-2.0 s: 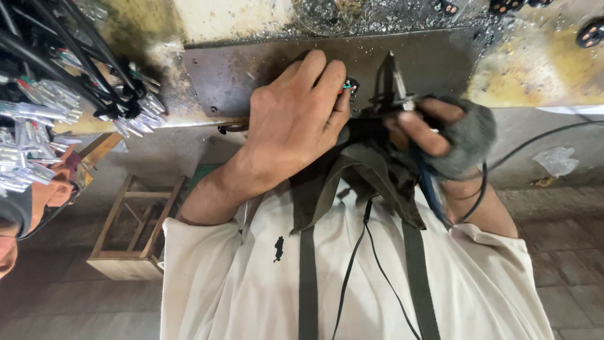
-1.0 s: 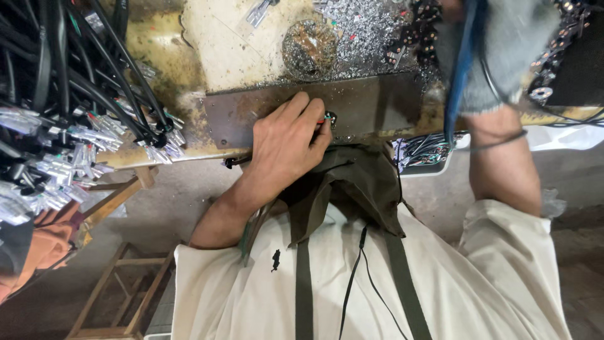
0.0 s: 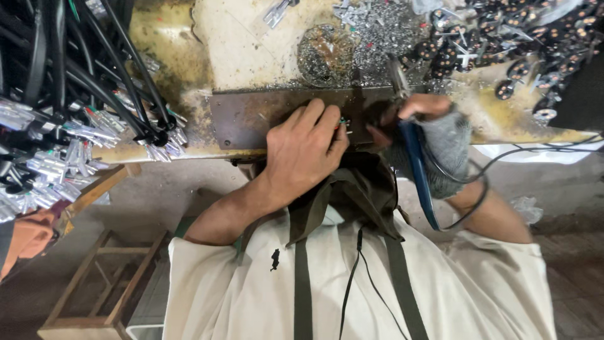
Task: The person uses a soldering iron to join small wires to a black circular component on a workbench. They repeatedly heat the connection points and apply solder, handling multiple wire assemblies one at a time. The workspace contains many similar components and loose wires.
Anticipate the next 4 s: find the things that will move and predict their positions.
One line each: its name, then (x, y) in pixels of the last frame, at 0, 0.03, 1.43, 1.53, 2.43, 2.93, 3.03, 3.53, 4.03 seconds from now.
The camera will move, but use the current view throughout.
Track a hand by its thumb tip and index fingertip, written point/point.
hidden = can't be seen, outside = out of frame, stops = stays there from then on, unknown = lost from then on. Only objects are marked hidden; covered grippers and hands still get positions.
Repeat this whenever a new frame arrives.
blue-handled soldering iron: (412, 146) (413, 146) (383, 149) (388, 146) (398, 141) (386, 144) (382, 147) (380, 147) (387, 153)
black cable with colored wires: hidden hidden (73, 55) (130, 102) (308, 136) (309, 138) (297, 127) (284, 86) (319, 137)
left hand: (341, 127)/(332, 122) (342, 127)/(333, 122) (95, 58)/(73, 55) (141, 79)/(120, 66) (332, 124)/(324, 119) (333, 127)/(326, 118) (318, 106)/(311, 103) (308, 64)/(301, 66) (342, 128)/(337, 122)
right hand: (369, 121)/(391, 109) (364, 124)/(389, 109) (350, 126)/(373, 119) (360, 121)/(382, 111) (353, 120)/(372, 106) (341, 124)/(348, 122) (342, 126)/(361, 118) (348, 126)/(379, 114) (353, 133)/(387, 115)

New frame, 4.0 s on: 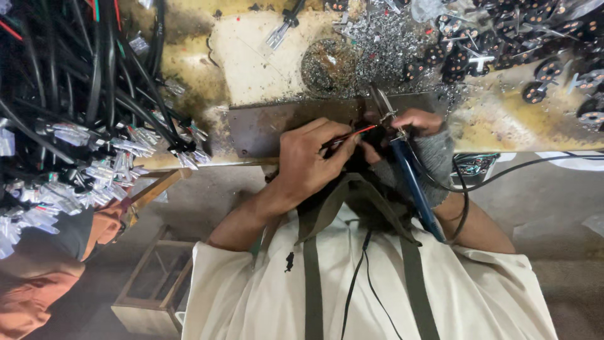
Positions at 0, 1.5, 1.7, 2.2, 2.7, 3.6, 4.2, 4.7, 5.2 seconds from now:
blue-handled soldering iron: (405, 161) (418, 187) (433, 190) (412, 195) (432, 175) (403, 175) (423, 147) (408, 145) (405, 159)
black cable with colored wires: (330, 145) (347, 142) (349, 147) (351, 147) (350, 146) (352, 147) (342, 145) (330, 153) (291, 107)
black circular component: hidden (366, 128) (366, 128) (366, 128) (366, 128) (366, 128) (365, 132) (364, 136) (319, 104)
left hand: (354, 136)/(348, 131) (362, 133)/(354, 130) (362, 135)/(356, 133) (365, 135)/(357, 129) (363, 135)/(355, 132) (365, 135)/(357, 130) (360, 136)/(355, 123) (346, 136)/(345, 132) (309, 86)/(302, 94)
right hand: (370, 140)/(402, 122) (405, 168)/(421, 168) (413, 169)/(431, 169) (404, 174)/(420, 175) (418, 160)/(430, 152) (400, 179)/(391, 174) (376, 125)/(380, 125) (365, 119)/(399, 108) (362, 136)/(389, 126)

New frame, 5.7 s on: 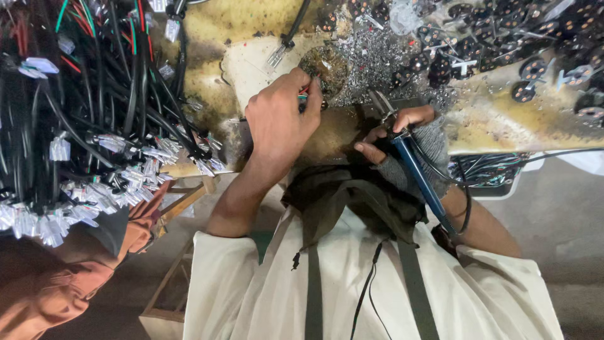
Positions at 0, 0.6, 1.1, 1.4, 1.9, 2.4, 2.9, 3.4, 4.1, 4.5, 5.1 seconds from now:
blue-handled soldering iron: (409, 161) (390, 165) (393, 167) (401, 173) (427, 193) (426, 192) (425, 196) (411, 198) (422, 194) (404, 181) (410, 165)
black cable with colored wires: (302, 104) (328, 154) (324, 148) (332, 150) (340, 152) (340, 152) (342, 154) (338, 153) stops
black circular component: (322, 105) (350, 136) (349, 143) (349, 139) (355, 137) stops
left hand: (316, 81)/(306, 89) (344, 134)/(343, 130) (343, 145)/(336, 143) (347, 142)/(339, 139) (352, 143)/(344, 143) (354, 144)/(344, 143) (355, 145)/(342, 146) (354, 142)/(343, 143) stops
right hand: (359, 148)/(381, 140) (369, 145)/(374, 152) (370, 149)/(378, 154) (370, 150)/(375, 140) (404, 162)/(415, 155) (405, 168)/(416, 165) (400, 173)/(410, 172) (395, 171)/(404, 172) (401, 169)/(410, 166) (391, 164)/(401, 160) (391, 144)/(404, 146)

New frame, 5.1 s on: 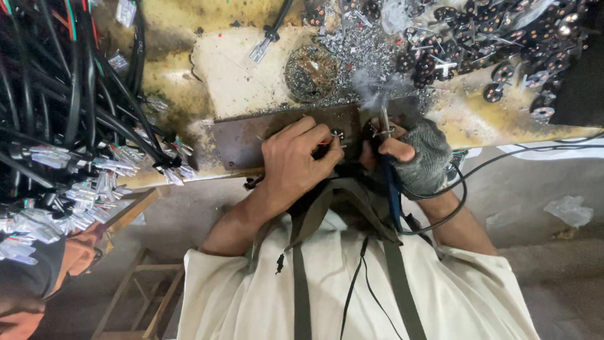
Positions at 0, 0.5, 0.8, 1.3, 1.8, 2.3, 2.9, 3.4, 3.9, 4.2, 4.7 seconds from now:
blue-handled soldering iron: (390, 162) (376, 154) (425, 126) (391, 153) (383, 152) (378, 153) (393, 157) (409, 152) (411, 147) (398, 151) (393, 149)
black cable with colored wires: (320, 150) (319, 149) (321, 150) (321, 151) (282, 168) hidden hidden hidden hidden hidden hidden
black cable with colored wires: hidden hidden hidden hidden hidden (119, 90) (224, 163) (327, 168) (321, 159) (312, 162) (313, 162)
left hand: (336, 140)/(323, 144) (335, 139)/(323, 143) (336, 138)/(324, 142) (334, 139)/(322, 142) (288, 169)/(282, 159) (152, 107)/(134, 102) (215, 158)/(210, 132) (334, 178)/(323, 173) (349, 152)/(347, 150) (334, 143)/(329, 133) (338, 148)/(336, 138)
right hand: (371, 142)/(384, 144) (373, 152)/(362, 130) (389, 114)/(416, 90) (352, 133)/(387, 117) (347, 132)/(378, 120) (345, 130)/(373, 119) (355, 143)/(371, 124) (357, 144)/(387, 133) (359, 143)/(391, 117) (353, 147)/(367, 135) (354, 130)/(388, 119)

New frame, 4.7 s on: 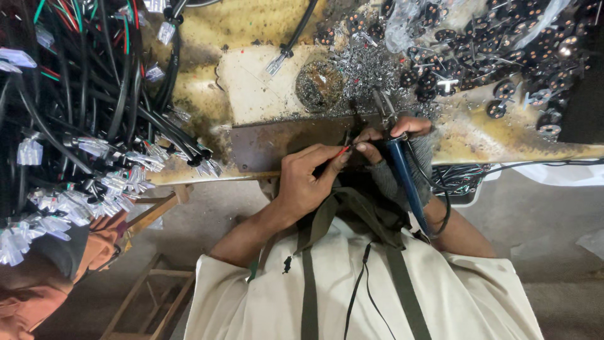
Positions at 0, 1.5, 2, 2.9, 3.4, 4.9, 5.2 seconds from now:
blue-handled soldering iron: (400, 161) (415, 194) (399, 198) (413, 199) (402, 199) (402, 168) (401, 165)
black cable with colored wires: (321, 169) (328, 165) (332, 166) (334, 162) (335, 163) (327, 163) (328, 169)
right hand: (363, 142)/(396, 132) (391, 174)/(405, 170) (381, 179)/(395, 177) (390, 178)/(402, 177) (383, 181)/(392, 181) (355, 152)/(359, 148) (355, 150)/(355, 149)

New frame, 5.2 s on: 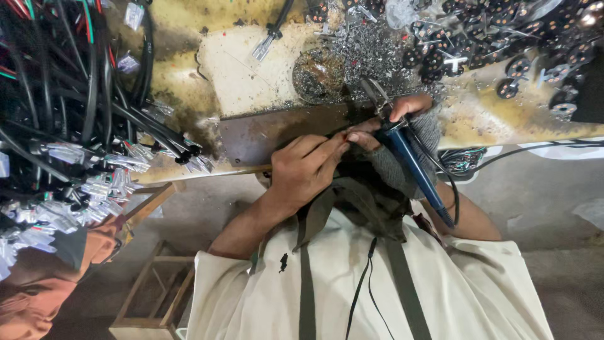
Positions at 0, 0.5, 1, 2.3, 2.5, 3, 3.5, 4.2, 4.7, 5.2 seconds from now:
blue-handled soldering iron: (402, 149) (401, 158) (380, 174) (395, 193) (414, 186) (416, 188) (411, 191) (417, 184) (432, 111) (427, 145)
black cable with colored wires: (326, 159) (294, 113) (317, 162) (325, 156) (327, 155) (327, 156) (327, 156) (327, 156) (324, 151) (325, 151)
black circular component: hidden (322, 111) (343, 144) (343, 137) stops
left hand: (344, 148)/(341, 136) (309, 89)/(300, 102) (335, 141)/(332, 144) (343, 142)/(333, 146) (344, 142)/(333, 144) (343, 142)/(333, 146) (343, 144)/(332, 147) (342, 143)/(330, 146) (341, 137)/(329, 141) (339, 137)/(328, 142)
right hand: (353, 135)/(353, 133) (352, 139)/(378, 127) (359, 146)/(360, 148) (376, 173)/(385, 178) (386, 166)/(399, 163) (389, 167)/(400, 166) (389, 169)/(401, 166) (393, 165)/(403, 161) (431, 92)/(431, 79) (399, 133)/(404, 113)

